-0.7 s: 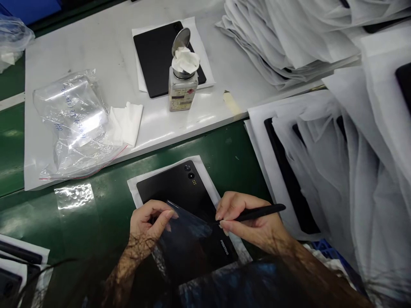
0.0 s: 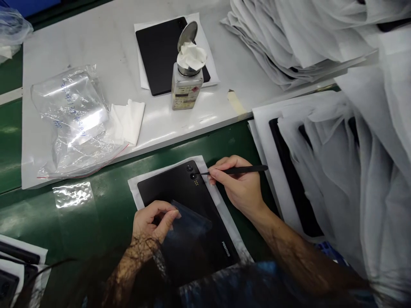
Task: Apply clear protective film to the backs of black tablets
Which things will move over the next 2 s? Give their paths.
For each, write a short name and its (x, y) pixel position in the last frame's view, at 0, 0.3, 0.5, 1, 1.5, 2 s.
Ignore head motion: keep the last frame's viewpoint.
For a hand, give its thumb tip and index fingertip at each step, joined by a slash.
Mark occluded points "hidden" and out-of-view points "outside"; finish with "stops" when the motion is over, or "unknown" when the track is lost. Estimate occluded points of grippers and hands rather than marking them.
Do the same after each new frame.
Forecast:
black tweezers: (235, 170) (231, 172) (231, 173) (230, 175) (219, 195) (206, 183)
right hand: (203, 171)/(218, 176) (199, 171)/(213, 176) (196, 172)/(213, 176) (201, 170)/(211, 176) (208, 178)/(189, 178) (208, 168)/(186, 168)

